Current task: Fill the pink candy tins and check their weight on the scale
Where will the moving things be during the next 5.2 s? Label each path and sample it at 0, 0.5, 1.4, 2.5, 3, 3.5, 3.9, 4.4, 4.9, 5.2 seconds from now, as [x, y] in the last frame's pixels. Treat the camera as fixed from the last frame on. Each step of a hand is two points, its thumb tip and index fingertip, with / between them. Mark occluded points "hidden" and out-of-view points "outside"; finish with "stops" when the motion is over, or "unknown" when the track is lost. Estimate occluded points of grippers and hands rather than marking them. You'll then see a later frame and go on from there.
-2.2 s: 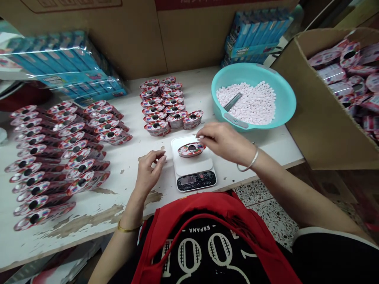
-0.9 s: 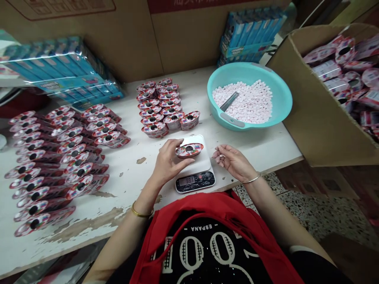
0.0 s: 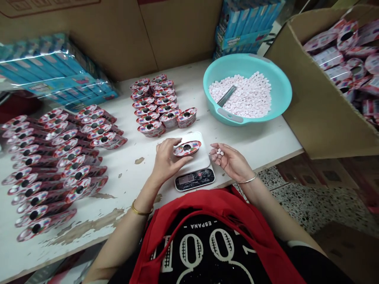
pink candy tin: [187, 148] [188, 148] [155, 140] [151, 139] stops
pink candy tin: [108, 141] [108, 141] [108, 141] [175, 153] stops
handful of pale pink candies: [219, 153] [225, 152] [218, 154] [200, 159] [213, 163] hidden hidden hidden hidden hidden
left hand: [191, 156]/[183, 141] [181, 146]/[178, 137] [164, 144]/[158, 132] [175, 158]/[172, 148] [143, 178]/[140, 171] [144, 184]/[142, 179] [146, 183]/[141, 173] [178, 171]/[175, 153] [140, 180]/[138, 172] [146, 180]/[144, 172]
right hand: [218, 144]/[214, 145] [223, 143]/[219, 144] [216, 146]/[213, 146] [198, 153]/[197, 153] [207, 161]/[208, 157] [174, 156]/[170, 160] [171, 146]/[163, 145] [229, 108]/[232, 102] [237, 102]/[243, 100] [198, 120]/[197, 117]

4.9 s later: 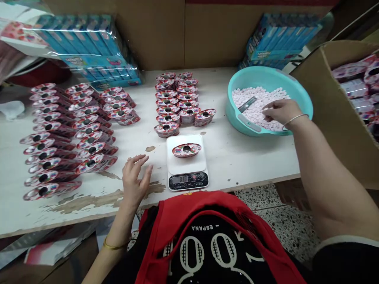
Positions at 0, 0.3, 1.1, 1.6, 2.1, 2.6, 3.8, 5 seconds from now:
pink candy tin: [187, 150] [187, 150] [187, 150] [187, 150] [187, 149] [188, 150] [187, 148] [187, 126]
pink candy tin: [124, 117] [124, 117] [124, 117] [124, 117] [124, 117] [124, 117] [124, 117] [138, 124]
handful of pale pink candies: hidden [227, 120] [218, 138] [213, 148] [213, 157] [214, 166] [221, 166] [216, 165]
left hand: [150, 166]/[149, 158] [155, 168]/[153, 160] [155, 170]/[156, 165] [156, 168]/[156, 163] [178, 150]/[176, 148] [187, 145]/[189, 140] [190, 152]/[191, 139] [143, 131]/[140, 130]
right hand: [257, 111]/[263, 110] [223, 118]/[222, 116] [191, 141]/[189, 142] [213, 145]/[212, 141] [202, 145]/[202, 147] [214, 155]/[209, 159] [221, 157]/[216, 159] [215, 156]/[211, 157]

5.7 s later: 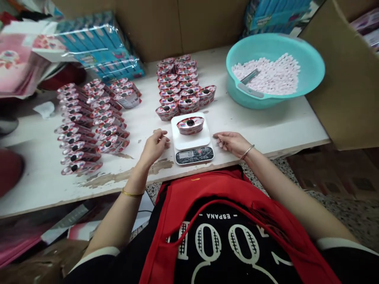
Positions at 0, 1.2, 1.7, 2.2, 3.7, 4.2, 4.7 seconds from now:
pink candy tin: [191, 125] [191, 125] [191, 125] [191, 125] [191, 125] [191, 125] [205, 97]
left hand: [167, 136]/[169, 132] [167, 150]/[166, 144] [163, 157]/[163, 154] [164, 156]/[164, 154] [164, 156]/[165, 154] [194, 134]/[188, 115] [200, 94]/[197, 84]
right hand: [216, 135]/[214, 136] [188, 125]/[183, 125] unknown

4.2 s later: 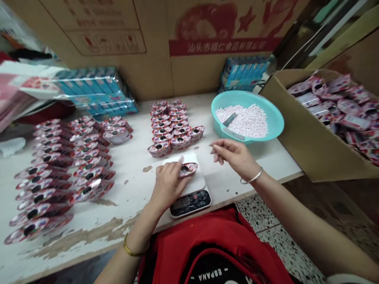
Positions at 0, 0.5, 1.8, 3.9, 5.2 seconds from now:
pink candy tin: [187, 170] [197, 139] stops
left hand: [189, 176]/[184, 158] [193, 136]/[190, 127] [158, 179]/[149, 165] [147, 197]/[143, 189] [149, 197]/[146, 189]
right hand: [212, 144]/[211, 147] [229, 166]/[226, 165] [208, 168]/[210, 171] [228, 110]/[230, 111] [193, 150]/[192, 149]

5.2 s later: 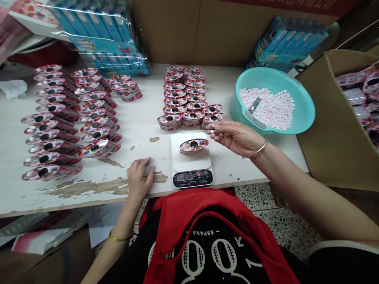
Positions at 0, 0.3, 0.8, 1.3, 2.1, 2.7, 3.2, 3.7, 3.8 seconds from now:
left hand: [153, 166]/[151, 158] [153, 166]/[151, 158] [153, 166]/[151, 158] [153, 166]/[151, 158] [153, 165]/[151, 158] [153, 166]/[151, 158] [153, 165]/[151, 158] [154, 165]/[152, 158] [159, 161]/[155, 152]
right hand: [211, 127]/[209, 126] [204, 136]/[204, 135] [194, 139]/[189, 139] [205, 119]/[199, 117] [260, 109]/[263, 108] [199, 139]/[194, 142] [197, 137]/[193, 135] [227, 132]/[226, 129] [228, 134]/[228, 134]

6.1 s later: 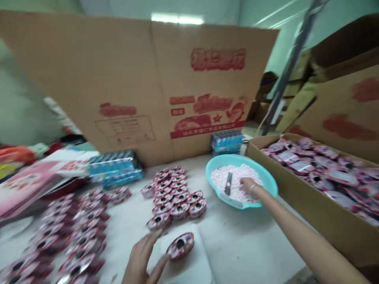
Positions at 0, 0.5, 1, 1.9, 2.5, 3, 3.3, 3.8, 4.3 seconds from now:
left hand: [160, 262]/[157, 239] outside outside outside outside/[169, 260] [189, 275]/[183, 243] [172, 272]/[168, 245] outside/[152, 265] [168, 282]/[161, 257]
right hand: [235, 173]/[236, 176] [225, 186]/[228, 186] [185, 245]/[183, 251] [199, 232]/[199, 228] [205, 262]/[190, 239] [193, 255]/[182, 236] [182, 242]/[173, 232] [206, 235]/[203, 226] [199, 244]/[203, 247]

